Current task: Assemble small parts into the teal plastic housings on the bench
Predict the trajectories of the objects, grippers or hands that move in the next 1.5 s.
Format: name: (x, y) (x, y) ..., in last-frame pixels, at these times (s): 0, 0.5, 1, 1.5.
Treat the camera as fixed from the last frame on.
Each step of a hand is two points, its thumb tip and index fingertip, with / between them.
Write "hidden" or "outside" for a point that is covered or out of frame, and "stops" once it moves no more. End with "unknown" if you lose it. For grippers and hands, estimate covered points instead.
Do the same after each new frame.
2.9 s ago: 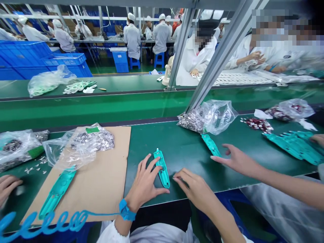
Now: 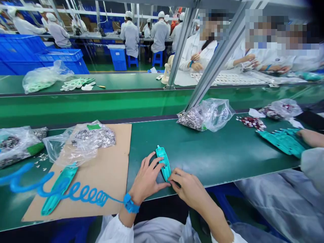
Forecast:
right hand: (173, 180)/(169, 182) (173, 180)/(170, 183) (184, 176)/(175, 164) (196, 161)/(193, 147)

